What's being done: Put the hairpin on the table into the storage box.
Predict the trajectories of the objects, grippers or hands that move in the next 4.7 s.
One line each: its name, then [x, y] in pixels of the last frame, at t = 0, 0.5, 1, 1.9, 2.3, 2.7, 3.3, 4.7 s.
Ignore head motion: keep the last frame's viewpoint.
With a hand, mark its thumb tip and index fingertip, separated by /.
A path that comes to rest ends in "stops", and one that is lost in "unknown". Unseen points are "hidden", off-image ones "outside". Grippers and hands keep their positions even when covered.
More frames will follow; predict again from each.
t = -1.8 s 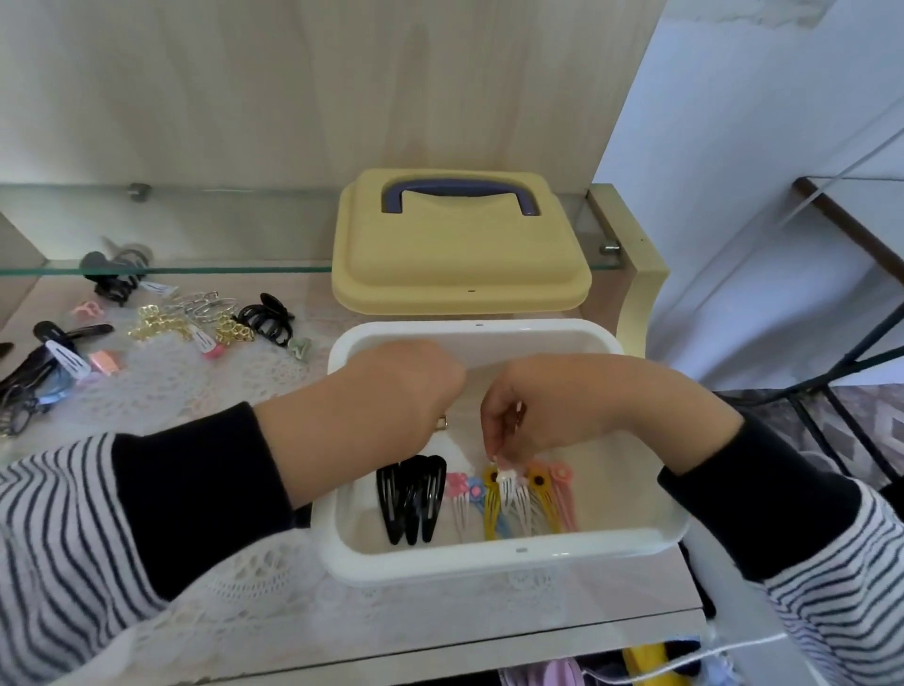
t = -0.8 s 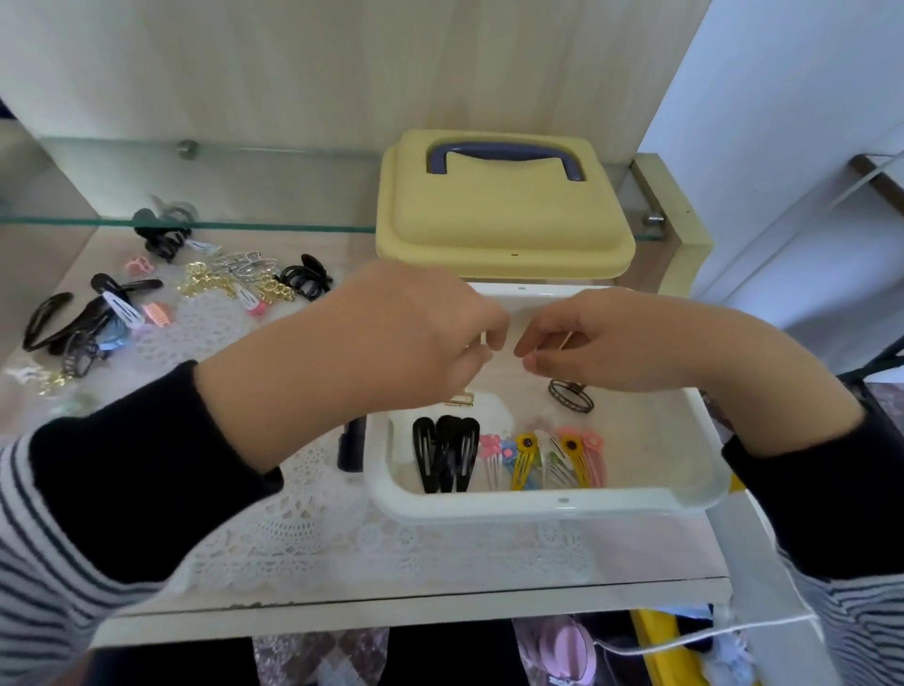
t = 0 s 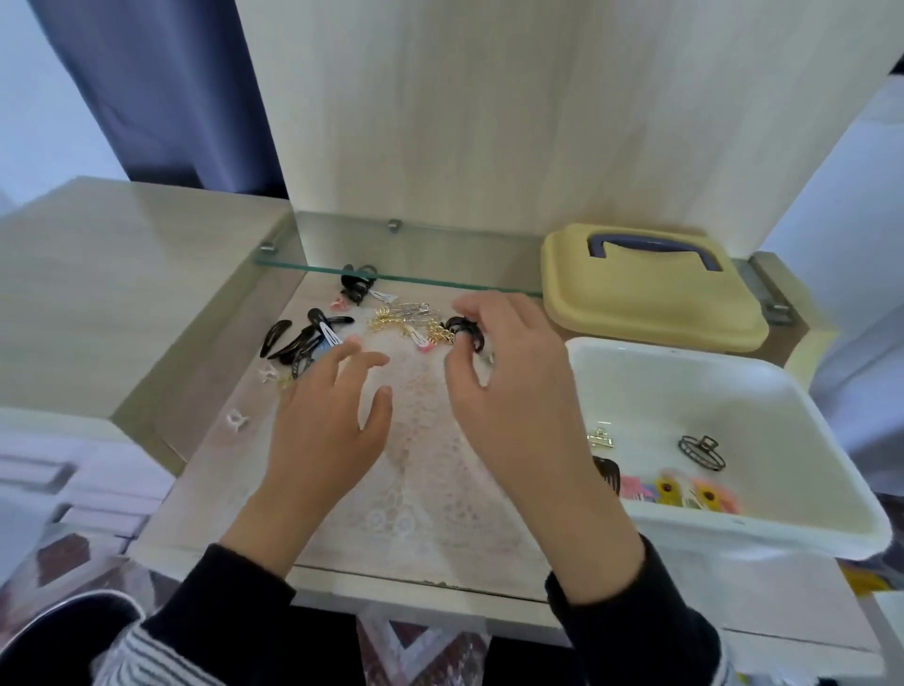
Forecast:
white snap clip with gray ornament: hidden [296, 446] [321, 429] [366, 385] [502, 331] [713, 347] [692, 477] [698, 498]
small pearly white claw clip: [237, 420] hidden hidden [296, 378] [457, 315] [638, 340] [644, 423] [629, 443]
left hand: [384, 390]/[383, 364] [250, 428]/[268, 382] [252, 422]/[270, 388] [312, 380]/[320, 349] [474, 316]/[480, 305] [650, 351]/[655, 347] [645, 414]/[653, 417] [672, 371]/[669, 369]
right hand: [466, 337]/[457, 308] [321, 425]/[313, 399] [318, 435]/[308, 409] [359, 389]/[346, 366] [507, 328]/[502, 305] [689, 348]/[695, 341] [697, 452]/[676, 445] [680, 396]/[666, 388]

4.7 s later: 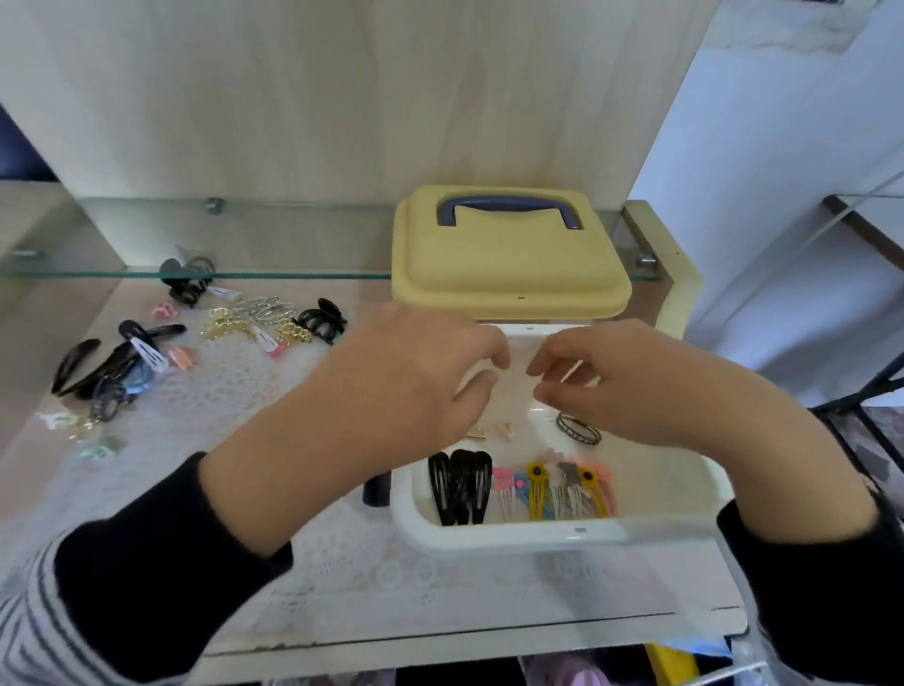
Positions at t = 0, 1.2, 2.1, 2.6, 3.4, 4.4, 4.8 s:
dark oval openwork claw clip: [107, 400] hidden [133, 410] [140, 396] [275, 316] [549, 417] [542, 424]
small green claw clip: [352, 351] [352, 351] [332, 365] [296, 368] [392, 262] [603, 324] [587, 331]
left hand: [504, 362]/[512, 355] [164, 427]/[140, 387] [131, 420]/[125, 400] [129, 412]/[139, 379] [283, 317]/[290, 304] [543, 393]/[568, 390] [530, 366]/[556, 365]
right hand: [527, 384]/[519, 372] [263, 411]/[278, 365] [312, 386]/[338, 364] [287, 368]/[288, 354] [384, 271]/[365, 254] [610, 329]/[599, 312] [592, 338]/[581, 323]

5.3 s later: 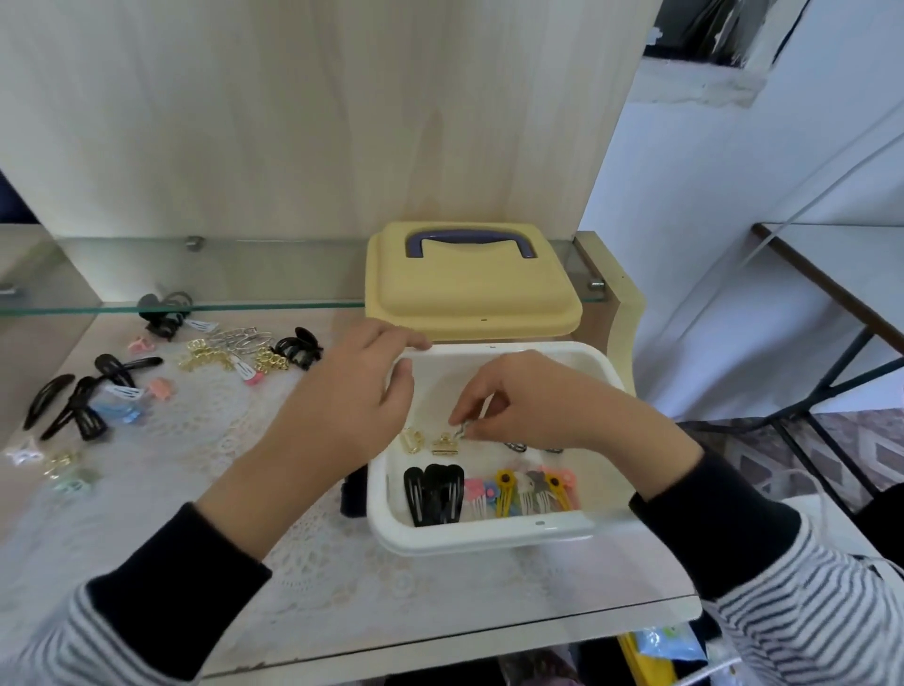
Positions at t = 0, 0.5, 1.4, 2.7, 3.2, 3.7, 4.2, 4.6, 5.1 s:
small green claw clip: [463, 429] [476, 444] stops
black snap clip: [86, 419] [86, 419] [78, 426] [101, 355] [450, 397] [472, 487] [472, 503] [468, 497] [468, 497]
blue flower snap clip: [120, 412] [120, 412] [120, 412] [152, 408] [486, 394] [518, 492] [518, 505] stops
left hand: [406, 357]/[428, 342] [401, 354]/[428, 340] [71, 439]/[71, 403] [97, 359]/[106, 344] [462, 375]/[471, 364] [470, 453]/[480, 453] [459, 444]/[474, 456] [476, 398]/[481, 398] [246, 368]/[269, 346]
right hand: [468, 422]/[454, 420] [475, 417]/[449, 411] [164, 416]/[155, 389] [167, 416]/[164, 403] [489, 380]/[471, 388] [522, 462]/[509, 469] [507, 470]/[488, 479] [497, 408]/[484, 414] [319, 330]/[309, 323]

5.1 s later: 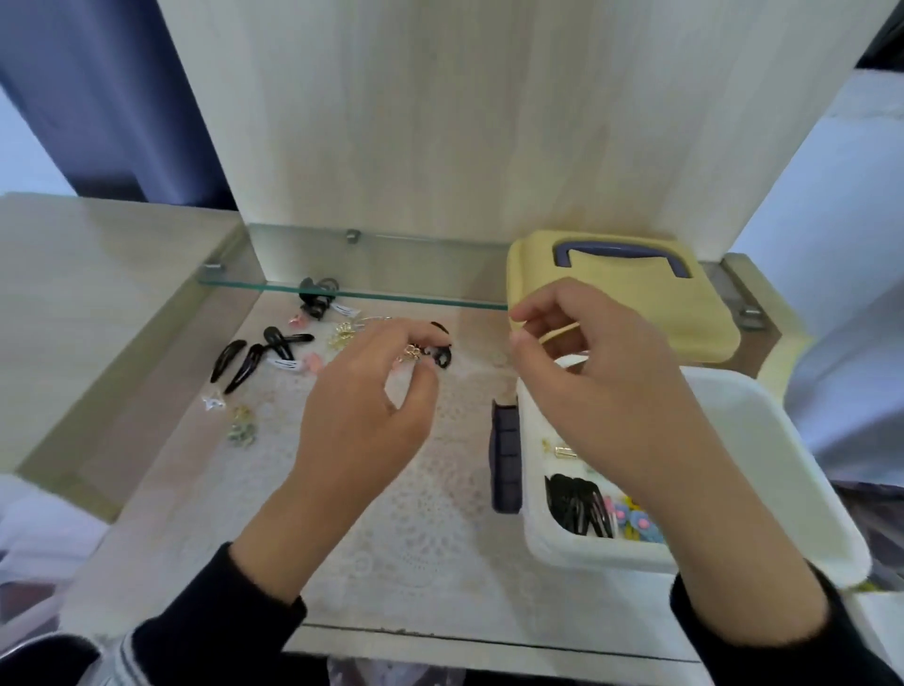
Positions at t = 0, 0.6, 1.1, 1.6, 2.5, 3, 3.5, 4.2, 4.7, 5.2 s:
white snap clip with light pink ornament: [288, 364] [288, 364] [303, 381] [285, 380] [626, 368] [638, 505] [633, 533] [624, 522] stops
white snap clip with bright pink ornament: [384, 357] [384, 357] [384, 365] [373, 365] [650, 353] [680, 484] [676, 531] [678, 524] stops
left hand: [425, 357]/[449, 339] [324, 402]/[292, 359] [315, 395]/[304, 372] [298, 371]/[302, 378] [628, 357]/[616, 335] [631, 478]/[648, 477] [639, 504]/[644, 482] [638, 396]/[639, 393] [454, 333]/[461, 318] [331, 391]/[319, 366]
right hand: [514, 331]/[507, 323] [379, 398]/[384, 360] [384, 392]/[389, 381] [385, 396]/[378, 371] [656, 349]/[656, 346] [677, 467]/[667, 465] [670, 507]/[659, 502] [653, 405]/[643, 409] [556, 331]/[548, 304] [375, 395]/[379, 356]

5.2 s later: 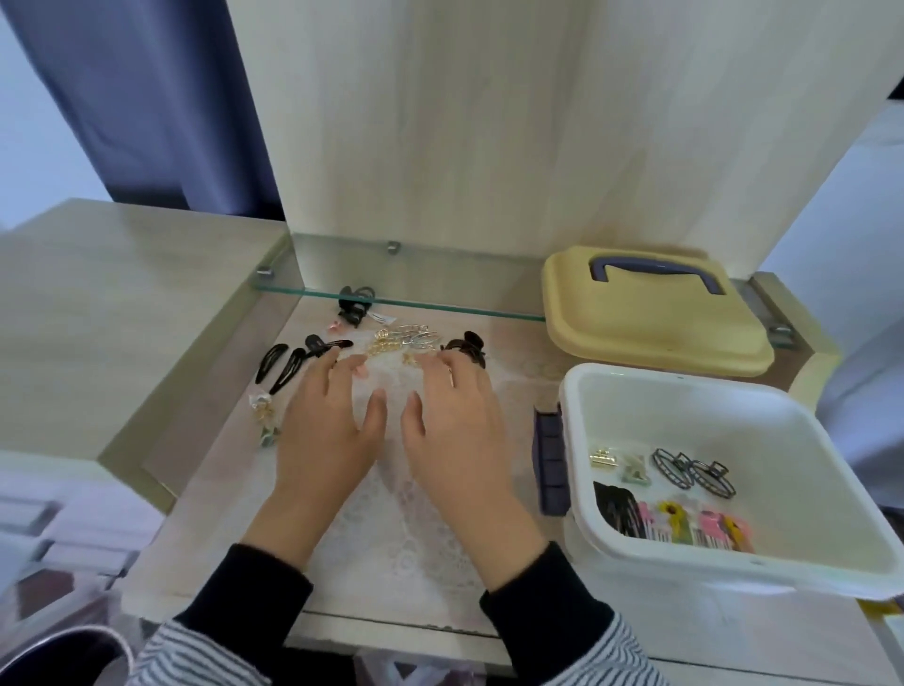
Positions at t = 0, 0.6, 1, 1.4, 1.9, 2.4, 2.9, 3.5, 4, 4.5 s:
gold metal claw clip: [412, 359] [412, 359] [408, 362] [401, 374] [408, 379] [452, 325] [666, 378] [612, 461] stops
gold chain-link claw clip: [434, 361] [434, 361] [430, 362] [426, 376] [465, 352] [538, 308] [709, 420] [709, 478] [713, 480] [715, 482]
left hand: [374, 394]/[362, 370] [373, 392]/[380, 354] [392, 384]/[403, 356] [392, 389]/[396, 372] [397, 381]/[401, 378] [454, 322]/[475, 313] [678, 370]/[689, 372] [589, 421]/[598, 435] [591, 423]/[601, 425] [660, 398]/[666, 381]
right hand: [420, 398]/[423, 361] [429, 395]/[444, 359] [433, 397]/[443, 361] [423, 390]/[436, 360] [426, 397]/[425, 385] [515, 314]/[516, 305] [698, 425]/[687, 419] [718, 465]/[695, 456] [717, 438]/[697, 427] [689, 402]/[681, 392]

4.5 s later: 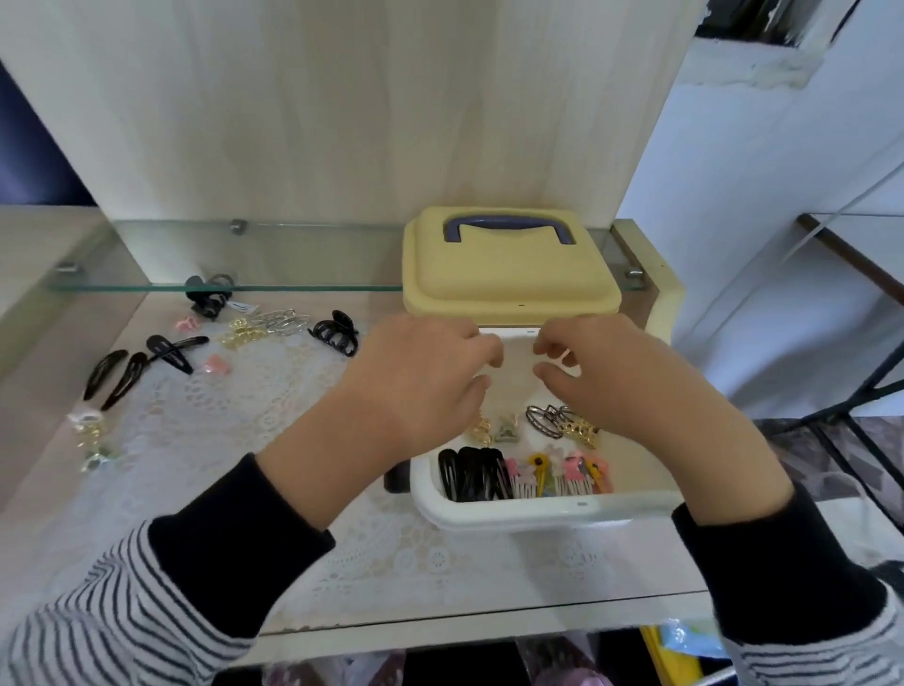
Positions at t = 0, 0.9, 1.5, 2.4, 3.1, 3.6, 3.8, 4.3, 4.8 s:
small peach-pink claw clip: [216, 365] [216, 365] [216, 365] [244, 389] [223, 375] [387, 294] [476, 348] hidden hidden
large black claw clip: [335, 332] [335, 332] [334, 332] [311, 360] [288, 364] [492, 308] [553, 367] [548, 424] [548, 431]
left hand: [498, 357]/[511, 338] [238, 414]/[222, 376] [223, 396]/[210, 361] [239, 396]/[241, 372] [226, 376]/[226, 368] [398, 289]/[403, 281] [496, 349]/[496, 335] [452, 387]/[474, 397] [468, 389]/[503, 382]
right hand: [535, 356]/[533, 347] [274, 407]/[291, 360] [298, 380]/[337, 333] [301, 376]/[328, 338] [269, 387]/[266, 346] [472, 285]/[460, 280] [536, 360]/[525, 346] [529, 414]/[518, 412] [540, 394]/[516, 381]

